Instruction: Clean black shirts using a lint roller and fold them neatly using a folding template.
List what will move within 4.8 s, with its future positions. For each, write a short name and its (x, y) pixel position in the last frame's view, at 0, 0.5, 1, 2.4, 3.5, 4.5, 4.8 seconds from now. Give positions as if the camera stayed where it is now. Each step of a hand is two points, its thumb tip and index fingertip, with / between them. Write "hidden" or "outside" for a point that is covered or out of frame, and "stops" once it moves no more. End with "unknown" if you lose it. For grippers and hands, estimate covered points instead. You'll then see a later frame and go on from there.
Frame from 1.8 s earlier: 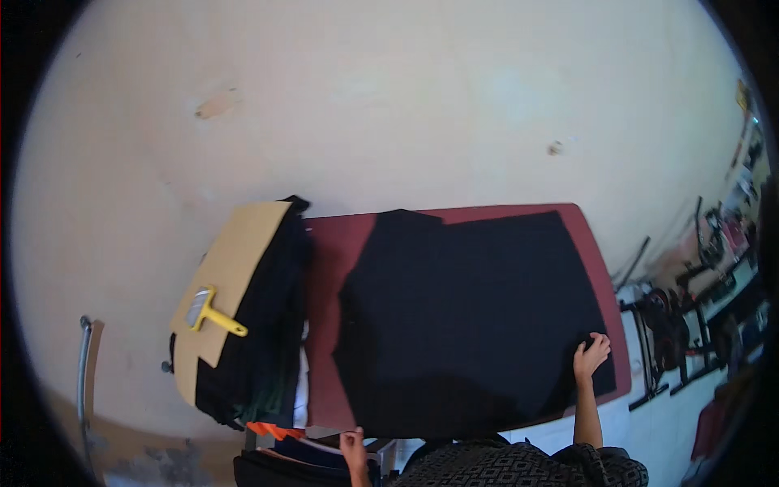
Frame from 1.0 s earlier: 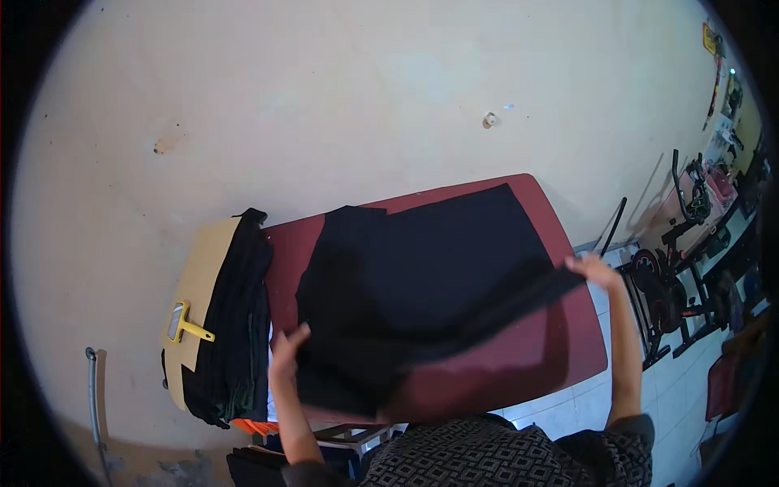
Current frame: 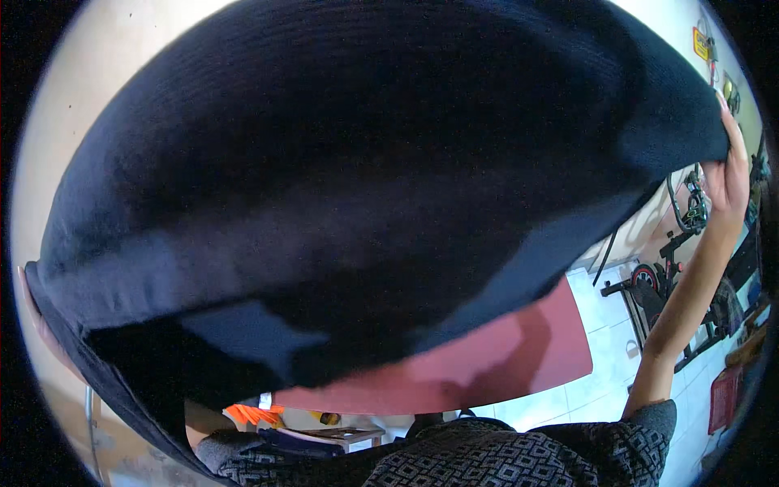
black T-shirt: (377, 195) (428, 304) (423, 333) (431, 313) (426, 314) (419, 322) (411, 315)
left hand: (85, 261)/(83, 242) (178, 208)/(183, 213) (338, 343)/(327, 347) (298, 231)/(303, 230) (335, 295)/(328, 285) (331, 402)/(316, 393) (325, 402)/(316, 396)
right hand: (724, 108)/(711, 87) (618, 127)/(613, 130) (547, 288)/(553, 288) (543, 210)/(536, 214) (508, 261)/(514, 248) (536, 352)/(553, 338) (407, 326)/(411, 308)

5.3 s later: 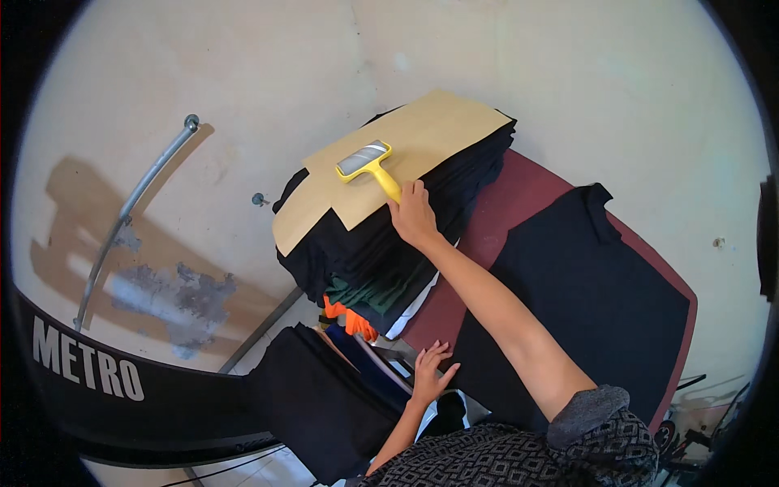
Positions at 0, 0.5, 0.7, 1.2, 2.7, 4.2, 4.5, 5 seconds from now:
yellow lint roller: (375, 169) (541, 398) (583, 437) (508, 352) (624, 450) (641, 296) (643, 288) (631, 459)
left hand: (457, 366)/(450, 354) (449, 351)/(444, 348) (458, 348)/(454, 338) (452, 342)/(447, 323) (441, 328)/(436, 320) (545, 440)/(546, 433) (545, 457)/(549, 446) (580, 475)/(579, 467)
right hand: (388, 203)/(404, 190) (561, 424)/(563, 406) (591, 463)/(598, 445) (531, 360)/(531, 371) (629, 464)/(619, 473) (639, 312)/(624, 329) (643, 298)/(631, 318) (629, 475)/(615, 484)

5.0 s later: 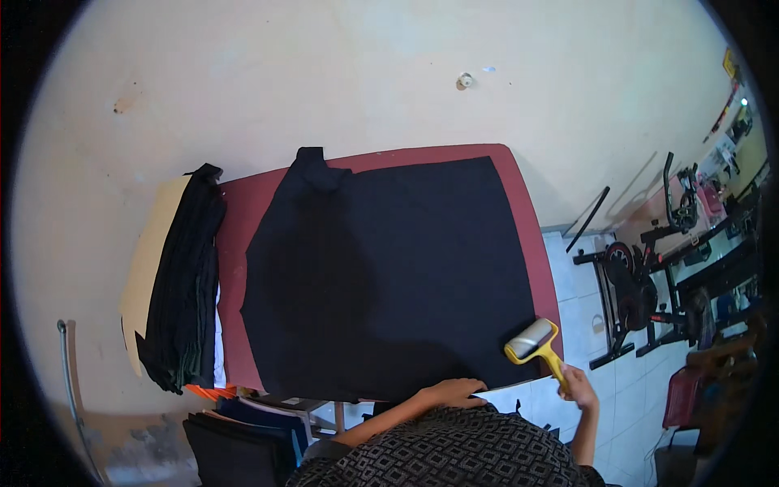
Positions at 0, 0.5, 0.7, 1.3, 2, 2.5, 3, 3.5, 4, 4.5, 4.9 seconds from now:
yellow lint roller: (542, 349) (475, 178) (486, 210) (482, 353) (392, 339) (330, 287) (127, 269) (131, 276) (131, 276) (128, 294) (167, 433)
left hand: (484, 402)/(485, 391) (455, 408)/(454, 395) (460, 400)/(457, 387) (332, 355)/(336, 348) (260, 362)/(253, 355) (264, 345)/(254, 339) (268, 342)/(258, 336) (266, 344)/(257, 340) (186, 336)/(187, 337) (146, 304)/(145, 305) (197, 436)/(193, 439)
right hand: (561, 361)/(555, 378) (479, 183)/(473, 204) (494, 224)/(485, 242) (510, 351)/(518, 360) (423, 337)/(435, 349) (363, 285)/(375, 305) (138, 267)/(152, 280) (190, 276)/(204, 274) (531, 333)/(533, 334) (251, 278)/(252, 277) (173, 249)/(180, 256)

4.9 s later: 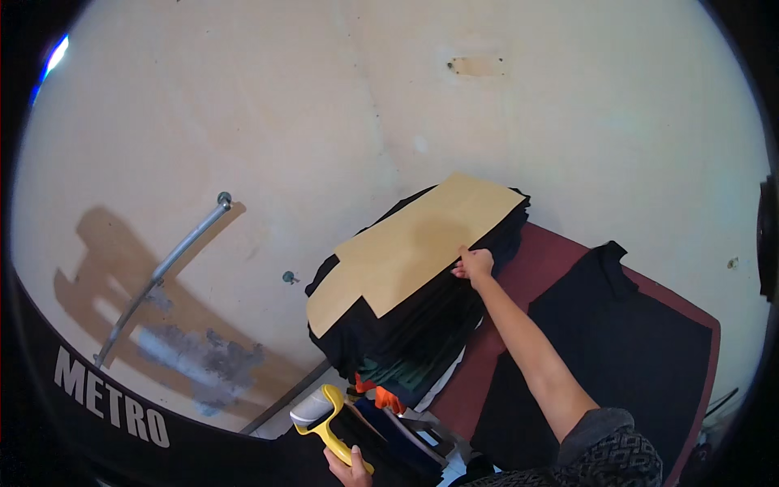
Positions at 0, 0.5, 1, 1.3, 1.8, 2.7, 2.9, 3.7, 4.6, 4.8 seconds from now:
black T-shirt: (599, 371) (599, 371) (599, 371) (599, 371) (607, 393) (620, 406) stops
yellow lint roller: (324, 426) (333, 314) (389, 253) (402, 257) stops
cardboard folding template: (416, 243) (527, 287) (664, 380) (645, 397) (636, 400) (645, 411) (641, 409) (562, 366) stops
left hand: (357, 444)/(341, 439) (358, 343)/(347, 339) (405, 275)/(385, 271) (446, 310)/(431, 310) (561, 421)/(545, 401) (584, 433)/(572, 420) (585, 421)/(575, 415) (480, 370)/(476, 367) stops
right hand: (460, 246)/(461, 258) (584, 311)/(582, 302) (661, 450)/(663, 440) (640, 448)/(647, 441) (642, 471)/(657, 463) (672, 476)/(673, 472) (678, 470)/(677, 468) (622, 436)/(627, 433) (621, 447)/(629, 439) (621, 447)/(629, 439)

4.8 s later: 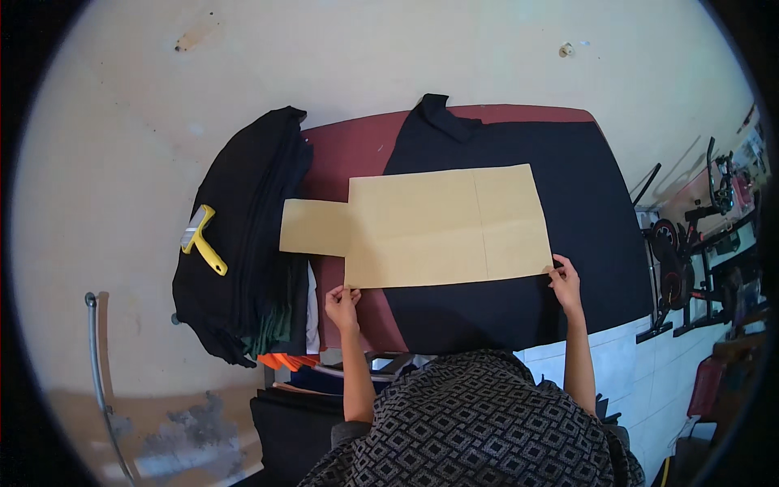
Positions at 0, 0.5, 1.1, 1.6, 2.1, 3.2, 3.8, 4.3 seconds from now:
black T-shirt: (511, 231) (511, 231) (511, 231) (511, 231) (519, 233) (547, 218) (547, 234) (544, 227)
cardboard folding template: (428, 228) (436, 227) (437, 229) (392, 239) stops
left hand: (345, 284)/(342, 286) (344, 286)/(341, 289) (340, 289)/(338, 290) (397, 358)/(392, 355) (443, 370)/(430, 370) (389, 287)/(381, 293) (398, 258)/(387, 248) (421, 228)/(407, 226)
right hand: (551, 268)/(553, 256) (549, 272)/(548, 261) (547, 273)/(546, 263) (641, 294)/(648, 290) (639, 302)/(644, 318) (639, 259)/(641, 267) (542, 269)/(545, 253) (501, 231)/(508, 234)

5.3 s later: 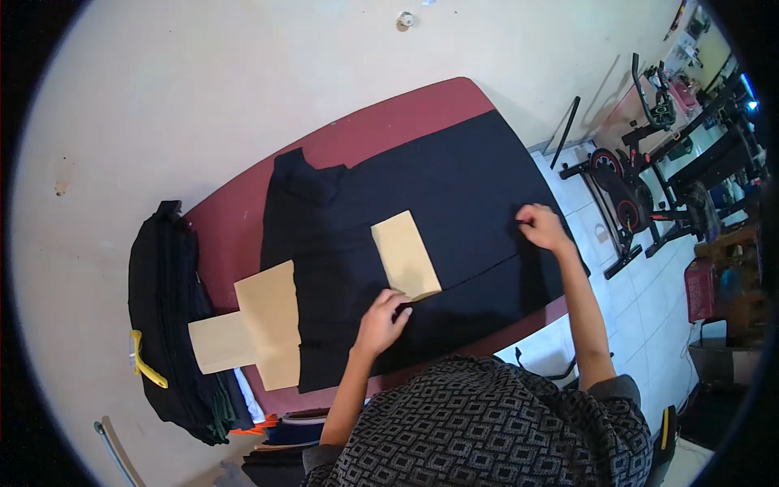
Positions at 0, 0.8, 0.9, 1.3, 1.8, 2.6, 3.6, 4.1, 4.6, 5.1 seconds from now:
black T-shirt: (444, 250) (438, 246) (433, 243) (432, 244) (425, 258) (418, 279) (432, 245) (427, 242) (425, 239) (432, 240)
left hand: (405, 308)/(403, 299) (405, 293)/(401, 283) (368, 279)/(362, 268) (298, 253)/(297, 258) (265, 258)/(279, 256) (321, 340)/(314, 330) (297, 244)/(296, 241) (303, 190)/(310, 168) (294, 194)/(295, 183) (236, 228)/(226, 231)
right hand: (523, 228)/(519, 221) (566, 231)/(568, 221) (563, 222)/(565, 211) (389, 233)/(389, 235) (368, 231)/(365, 234) (407, 334)/(405, 323) (515, 164)/(512, 154) (484, 135)/(472, 122) (490, 129)/(488, 121) (522, 137)/(518, 130)

